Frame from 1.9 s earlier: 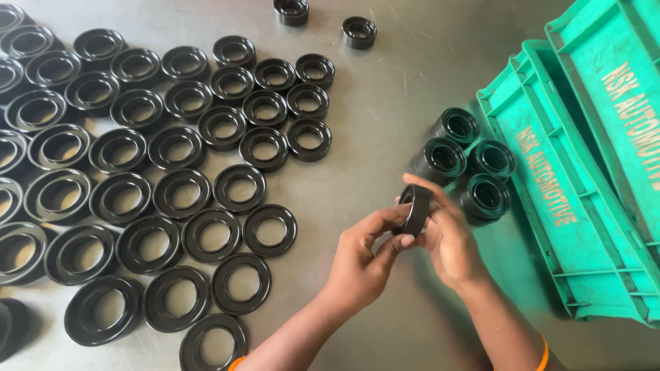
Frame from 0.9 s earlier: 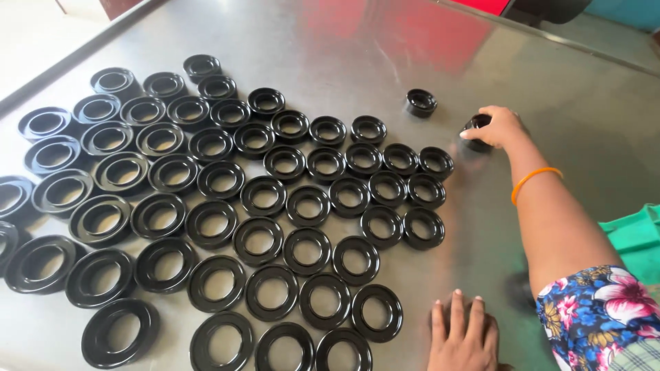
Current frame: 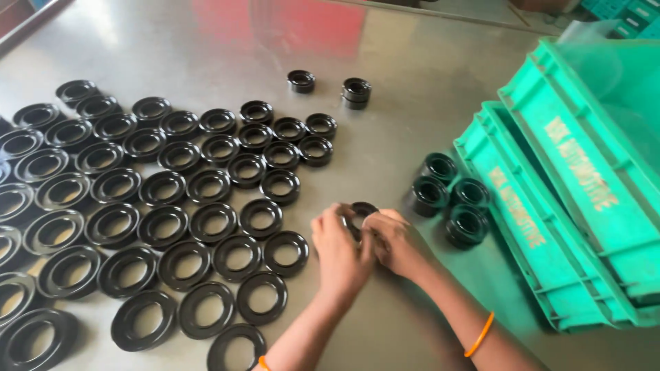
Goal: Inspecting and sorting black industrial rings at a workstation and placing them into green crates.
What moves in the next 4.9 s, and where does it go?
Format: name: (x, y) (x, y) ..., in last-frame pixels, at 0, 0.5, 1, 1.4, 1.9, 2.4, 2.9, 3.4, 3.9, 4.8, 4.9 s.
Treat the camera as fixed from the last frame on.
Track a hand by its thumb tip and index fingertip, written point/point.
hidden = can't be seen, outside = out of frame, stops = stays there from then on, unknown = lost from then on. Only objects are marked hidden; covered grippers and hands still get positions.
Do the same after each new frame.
black ring: (360, 220) (377, 229) (393, 217) (393, 218) (388, 224) (361, 221) (373, 226) (428, 210) (437, 219) stops
black ring: (285, 254) (285, 254) (285, 254) (285, 254) (285, 254) (285, 254) (285, 254) (301, 236) (381, 227) (381, 230) (378, 224)
left hand: (364, 231)/(350, 209) (368, 218)/(375, 233) (392, 238)/(396, 232) (394, 241)/(398, 234) (374, 225)/(387, 232) (317, 214)/(355, 210) (341, 212)/(349, 233) (322, 250)/(305, 243) (381, 240)/(383, 234) (385, 242)/(388, 237) (374, 232)/(383, 231)
right hand: (367, 237)/(369, 227) (387, 224)/(372, 205) (395, 223)/(383, 201) (387, 230)/(380, 212) (389, 222)/(378, 204) (365, 252)/(362, 236) (364, 259)/(374, 248) (395, 211)/(405, 216) (383, 223)/(374, 200) stops

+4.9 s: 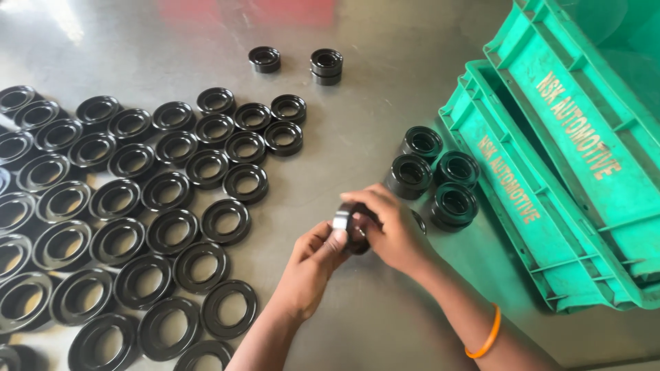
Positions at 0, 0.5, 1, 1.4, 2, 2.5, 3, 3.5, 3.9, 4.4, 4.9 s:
black ring: (414, 224) (414, 224) (414, 224) (414, 224) (404, 248) outside hidden hidden hidden hidden hidden
black ring: (352, 227) (316, 237) (330, 238) (390, 226) (395, 230) outside outside hidden hidden hidden hidden
bunch of stacked black rings: (431, 192) (431, 192) (431, 192) (431, 192) (431, 192) (431, 192) (431, 192) (431, 192) (423, 190) outside (623, 139)
left hand: (347, 236)/(359, 232) (275, 221)/(323, 211) (297, 216)/(331, 217) (322, 225)/(294, 195) (348, 246)/(326, 212) (355, 262)/(341, 221) (359, 265)/(348, 228) (360, 265)/(350, 234) (364, 265)/(358, 232) (362, 268)/(358, 236) (367, 271)/(364, 242)
right hand: (360, 221)/(344, 204) (335, 257)/(333, 235) (335, 264)/(336, 247) (377, 235)/(390, 216) (387, 246)/(391, 216) outside (641, 203)/(640, 191) (420, 213)/(422, 175) (409, 190)/(403, 183) (639, 150)/(637, 114) (605, 134)/(582, 126)

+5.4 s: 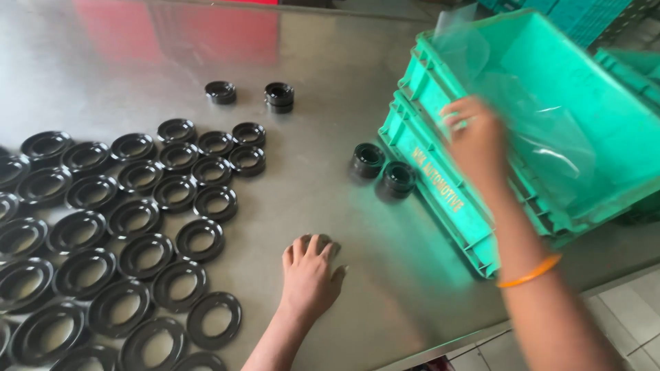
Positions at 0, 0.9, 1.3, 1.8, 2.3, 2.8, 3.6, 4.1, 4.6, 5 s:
bunch of stacked black rings: (383, 170) (414, 171) (553, 153) (525, 183) (536, 177) hidden hidden hidden hidden hidden
black ring: (199, 240) (199, 240) (199, 240) (199, 240) (199, 240) (200, 255) (334, 226) (327, 229) (328, 232) (327, 237)
left hand: (342, 272)/(336, 248) (337, 271)/(335, 247) (336, 272)/(332, 248) (335, 272)/(332, 246) (339, 275)/(334, 251) (249, 252)/(216, 234) (332, 243)/(332, 242) stops
right hand: (444, 132)/(446, 114) (418, 187)/(410, 169) (549, 156)/(544, 141) (530, 148)/(531, 154) (574, 162)/(585, 154) (481, 138)/(480, 141) (332, 222)/(323, 216) (331, 222)/(319, 207) (331, 231)/(319, 220) (336, 225)/(319, 208)

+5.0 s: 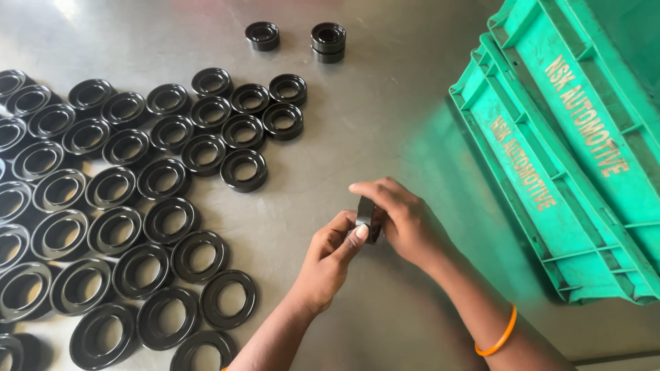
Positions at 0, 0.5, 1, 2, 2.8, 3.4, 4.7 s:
black ring: (367, 218) (323, 221) (327, 227) (437, 156) stops
black ring: (229, 299) (229, 299) (229, 299) (373, 201) (367, 204) (361, 208) (360, 205)
left hand: (367, 230)/(374, 227) (281, 204)/(324, 195) (287, 206)/(312, 221) (376, 221)/(377, 215) (372, 225)/(375, 220) (367, 226)/(373, 206) (351, 206)/(373, 198)
right hand: (380, 206)/(360, 183) (335, 255)/(322, 231) (328, 260)/(324, 245) (369, 199)/(357, 184) (367, 197)/(356, 178) (369, 208)/(362, 234) (357, 226)/(355, 177)

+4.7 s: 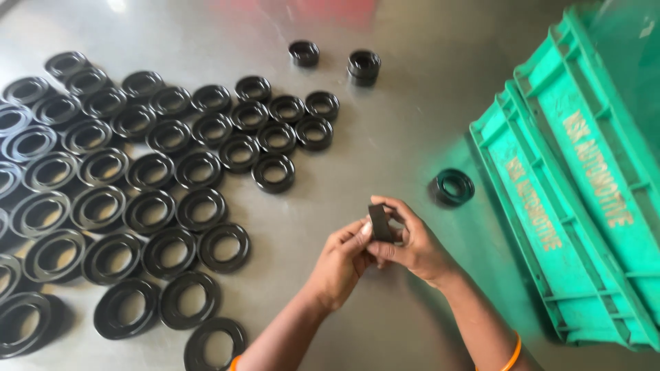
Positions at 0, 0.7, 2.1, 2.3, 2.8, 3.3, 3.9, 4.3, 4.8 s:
black ring: (379, 226) (361, 44) (365, 52) stops
black ring: (321, 105) (321, 105) (321, 105) (321, 105) (373, 182) (391, 231) (388, 232) (388, 228) (368, 220)
left hand: (371, 225)/(391, 221) (392, 260)/(377, 218) (385, 240)/(377, 217) (385, 257)/(372, 213) (370, 231)/(344, 200) (388, 237)/(392, 241) (390, 245)/(396, 238) (390, 249)/(395, 243) (339, 213)/(366, 219)
right hand: (373, 244)/(374, 199) (361, 69)/(367, 34) (349, 156)/(336, 132) (350, 152)/(344, 122) (380, 186)/(378, 179) (396, 223)/(382, 201) (396, 221)/(382, 198) (393, 227)/(380, 204) (379, 230)/(372, 220)

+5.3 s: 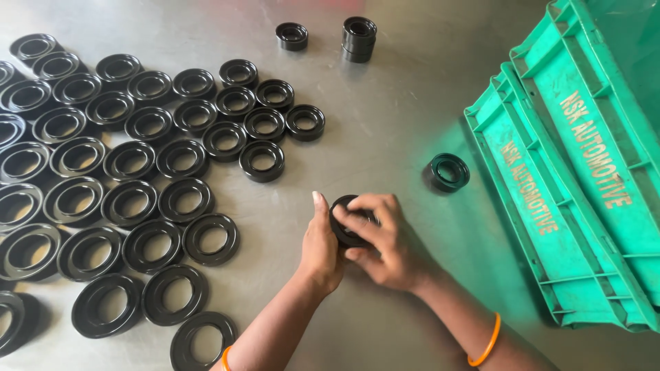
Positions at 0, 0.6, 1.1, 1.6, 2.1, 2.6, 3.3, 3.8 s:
black ring: (353, 220) (408, 168) (413, 160) stops
black ring: (204, 344) (200, 331) (377, 195) (388, 211) (389, 211) (362, 198) (371, 207) (425, 192)
black ring: (262, 161) (262, 161) (262, 161) (262, 161) (262, 161) (262, 161) (262, 161) (294, 177)
left hand: (309, 199)/(352, 203) (242, 350)/(204, 336) (371, 207)/(370, 205) (386, 229)/(387, 222) (389, 233)/(392, 228) (328, 189)/(358, 195) (321, 182)/(317, 165) (305, 197)/(297, 187)
right hand: (349, 244)/(345, 208) (397, 189)/(406, 188) (381, 198)/(370, 181) (395, 203)/(383, 183) (384, 220)/(377, 190) (370, 210)/(365, 196) (357, 232)/(370, 224) (403, 190)/(409, 180)

